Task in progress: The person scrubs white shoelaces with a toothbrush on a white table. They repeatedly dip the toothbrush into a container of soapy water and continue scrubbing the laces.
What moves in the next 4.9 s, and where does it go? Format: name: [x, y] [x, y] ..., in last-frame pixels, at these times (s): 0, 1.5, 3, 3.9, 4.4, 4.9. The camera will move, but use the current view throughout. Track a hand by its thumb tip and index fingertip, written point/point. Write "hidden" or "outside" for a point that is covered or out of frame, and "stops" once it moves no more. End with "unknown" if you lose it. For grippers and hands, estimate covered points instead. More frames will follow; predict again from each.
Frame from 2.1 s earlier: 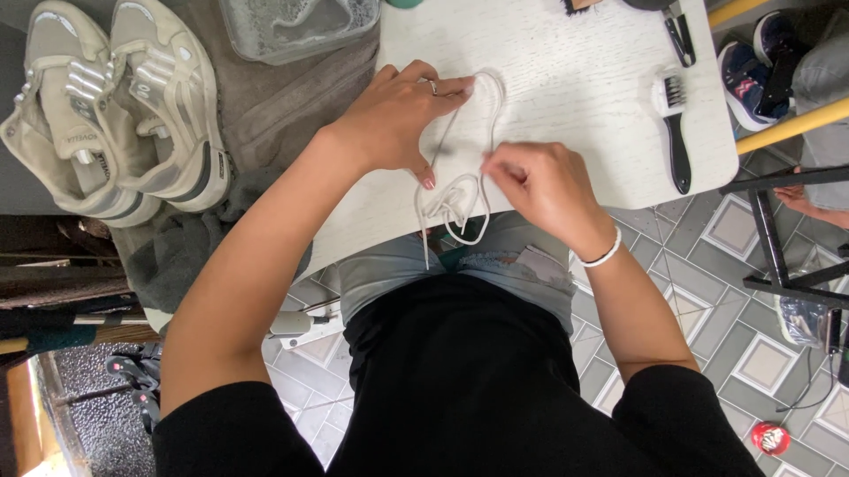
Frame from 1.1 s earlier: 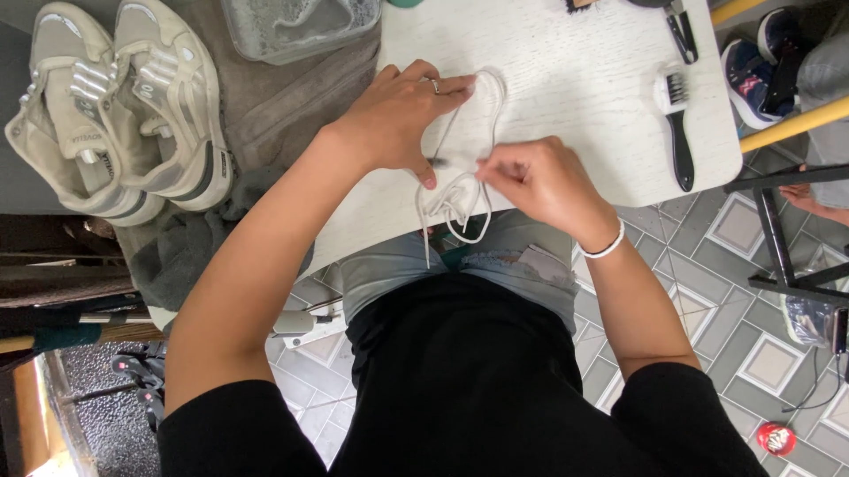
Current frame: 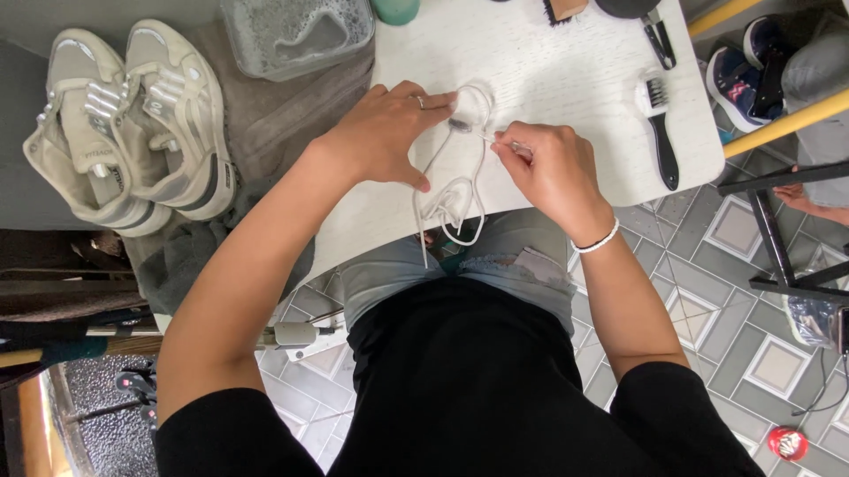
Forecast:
clear toothbrush with grey bristles: [491, 135] [467, 71] [481, 166] [487, 150] [484, 151] [482, 166]
left hand: [423, 191]/[451, 110] [441, 178]/[454, 108] [445, 177]/[456, 128] [443, 185]/[462, 123] stops
right hand: [500, 145]/[501, 153] [475, 85]/[473, 64] [497, 173]/[490, 180] [493, 164]/[499, 177] [496, 162]/[503, 174] [489, 181]/[493, 191]

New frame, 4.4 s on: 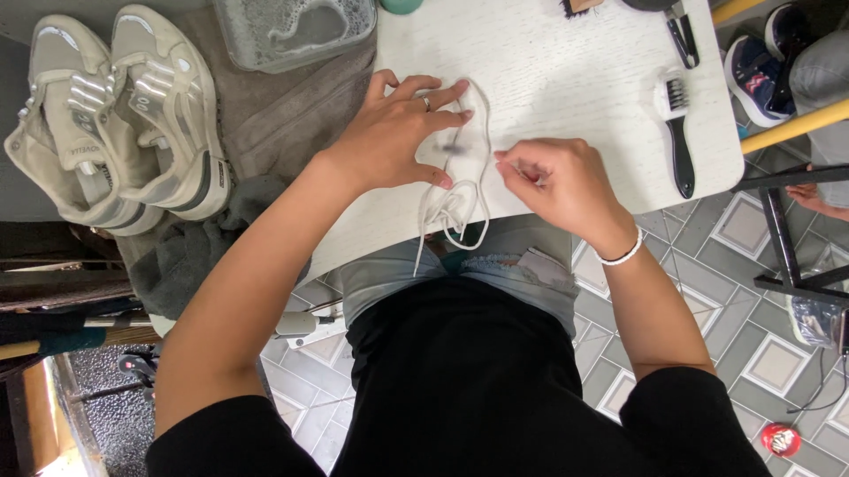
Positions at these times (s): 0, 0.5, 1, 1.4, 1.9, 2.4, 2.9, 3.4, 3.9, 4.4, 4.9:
left hand: [445, 188]/[466, 121] [449, 193]/[465, 119] [446, 193]/[466, 120] [445, 194]/[465, 120] [446, 194]/[465, 120] [446, 193]/[466, 121] [445, 193]/[466, 120] [445, 194]/[467, 119] [446, 193]/[468, 119] [448, 192]/[465, 119] [439, 156]/[434, 144]
right hand: [502, 167]/[509, 180] [494, 186]/[497, 197] [504, 178]/[505, 192] [494, 177]/[512, 197] [496, 178]/[497, 186] [494, 176]/[499, 188] [500, 171]/[498, 180] [501, 170]/[501, 179] [506, 166]/[502, 174] [506, 170]/[503, 180] [511, 162]/[508, 164]

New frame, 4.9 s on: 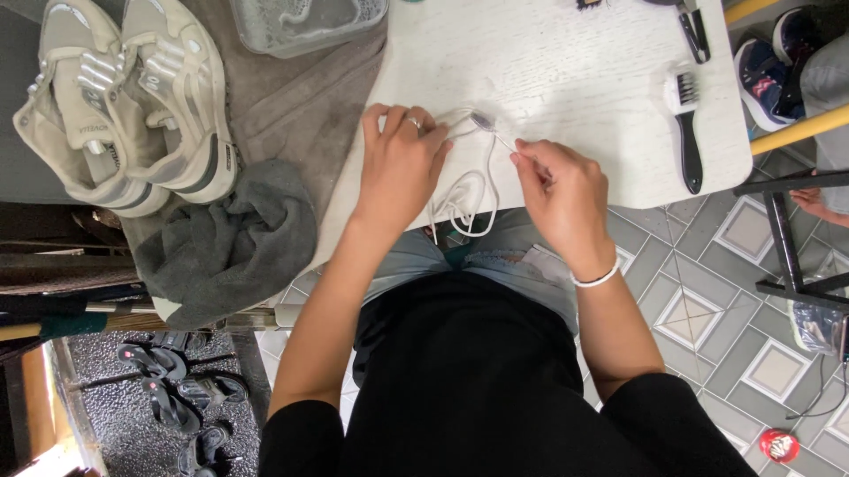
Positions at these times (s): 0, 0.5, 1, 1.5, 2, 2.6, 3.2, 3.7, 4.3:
clear toothbrush with grey bristles: [509, 144] [484, 152] [485, 153] [496, 145] [497, 142] [501, 140] [502, 140] [508, 140] [487, 152]
left hand: [447, 146]/[442, 134] [444, 142]/[447, 140] [445, 143]/[446, 143] [445, 145]/[446, 143] [443, 146]/[445, 144] [443, 146]/[445, 146] [442, 146]/[444, 144] [443, 142]/[445, 140] [438, 142]/[438, 152]
right hand: [520, 152]/[516, 154] [492, 166]/[484, 170] [495, 166]/[489, 173] [502, 161]/[497, 166] [505, 156]/[500, 162] [509, 152]/[507, 162] [510, 153]/[505, 167] [518, 152]/[516, 159] [496, 165]/[491, 171]

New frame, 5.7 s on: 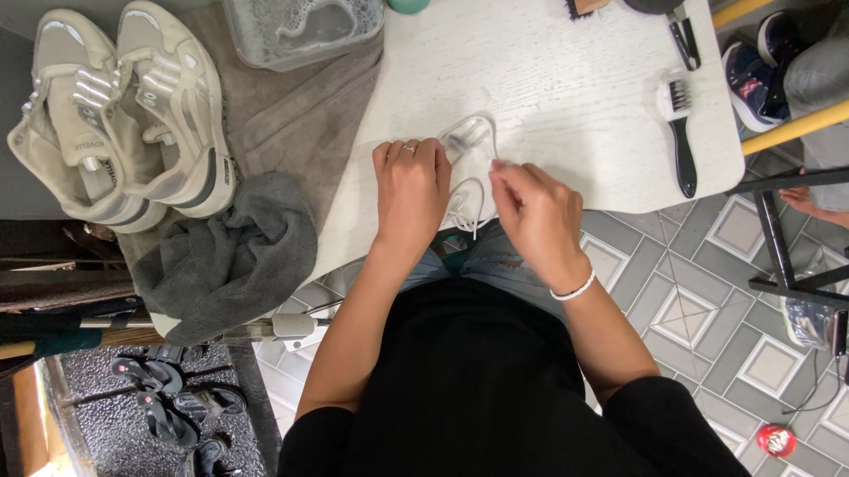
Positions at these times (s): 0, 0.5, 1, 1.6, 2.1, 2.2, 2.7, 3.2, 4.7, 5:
clear toothbrush with grey bristles: [491, 162] [493, 159] [490, 164] [505, 155] [506, 158] [502, 159] [510, 157] [525, 148] [560, 150] [558, 159]
white shoelaces: [468, 178] [470, 172] [472, 170] [477, 169] [477, 169] [475, 166] [476, 169] [478, 168] [484, 163] [483, 162]
left hand: [436, 152]/[439, 164] [437, 151]/[439, 164] [437, 152]/[439, 166] [435, 152]/[437, 163] [435, 152]/[437, 163] [437, 150]/[438, 163] [436, 152]/[438, 162] [433, 154]/[435, 165] [450, 157]/[450, 157] [459, 155]/[459, 153]
right hand: [495, 176]/[490, 181] [494, 173]/[494, 181] [495, 178]/[490, 186] [513, 168]/[507, 173] [513, 170]/[512, 177] [505, 172]/[505, 180] [516, 171]/[514, 172] [532, 164]/[530, 169] [564, 167]/[559, 171] [571, 173]/[564, 176]

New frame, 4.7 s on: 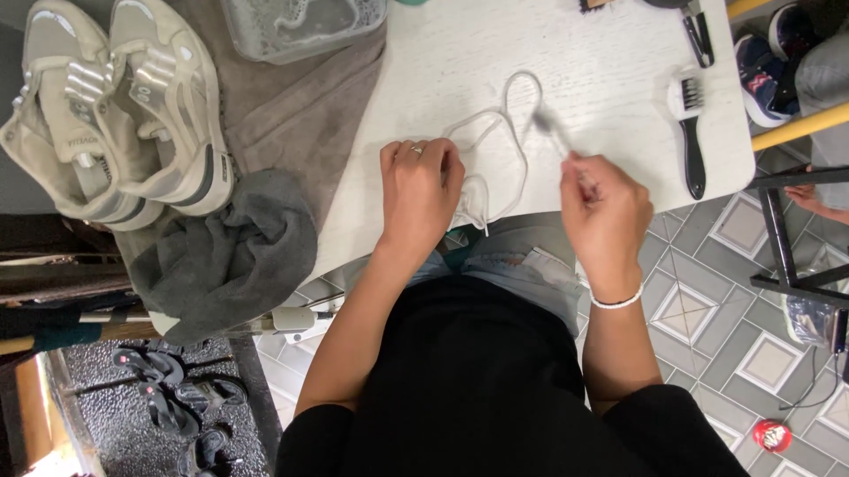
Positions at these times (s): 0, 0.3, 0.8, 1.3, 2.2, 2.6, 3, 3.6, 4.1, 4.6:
clear toothbrush with grey bristles: [565, 150] [563, 159] [549, 177] [548, 167] [479, 156] [499, 161] [504, 170] [511, 167] [550, 160] [506, 142]
left hand: [453, 155]/[452, 156] [461, 154]/[462, 152] [454, 160]/[455, 152] [440, 159]/[431, 130] [428, 158]/[423, 153] [423, 153]/[422, 149] [445, 142]/[433, 123] [431, 141]/[440, 116] [425, 147]/[440, 144] [451, 145]/[453, 144]
right hand: [570, 167]/[564, 171] [576, 173]/[569, 176] [560, 187]/[556, 188] [558, 174]/[555, 175] [483, 163]/[486, 177] [509, 169]/[507, 176] [514, 181]/[509, 181] [519, 179]/[514, 179] [557, 170]/[555, 165] [517, 157]/[513, 152]

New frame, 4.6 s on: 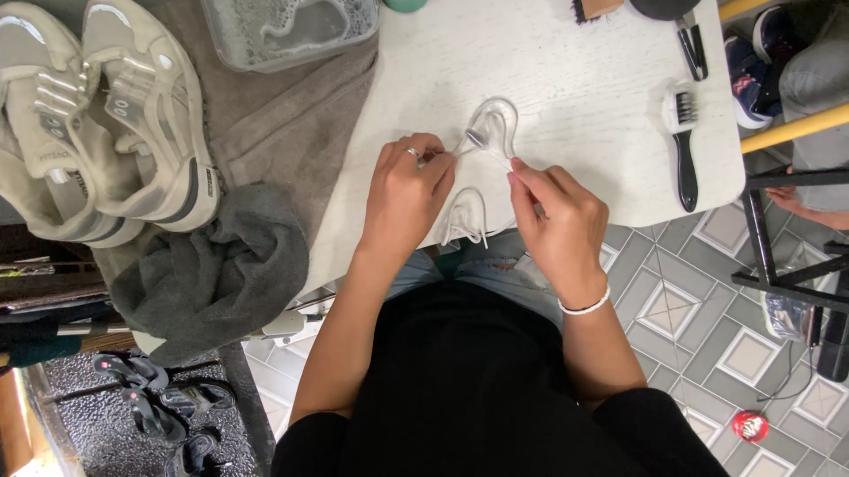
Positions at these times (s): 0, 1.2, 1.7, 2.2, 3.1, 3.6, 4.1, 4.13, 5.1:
clear toothbrush with grey bristles: [505, 160] [489, 170] [490, 168] [502, 164] [539, 152] [828, 420] [835, 453] [836, 455] [494, 193]
white shoelaces: [475, 172] [470, 179] [473, 178] [473, 181] [480, 181] [489, 183] [486, 181] [486, 183] [474, 191]
left hand: [449, 161]/[451, 159] [437, 164]/[438, 161] [434, 165]/[436, 162] [436, 165]/[437, 162] [441, 165]/[444, 155] [449, 146]/[453, 142] [440, 145]/[442, 132] [439, 146]/[442, 137] [456, 186]/[445, 162]
right hand: [516, 175]/[512, 170] [496, 186]/[488, 189] [497, 182]/[494, 187] [513, 173]/[511, 180] [513, 188]/[532, 157] outside/[721, 394] outside/[752, 428] outside/[754, 431] [499, 208]/[496, 190]

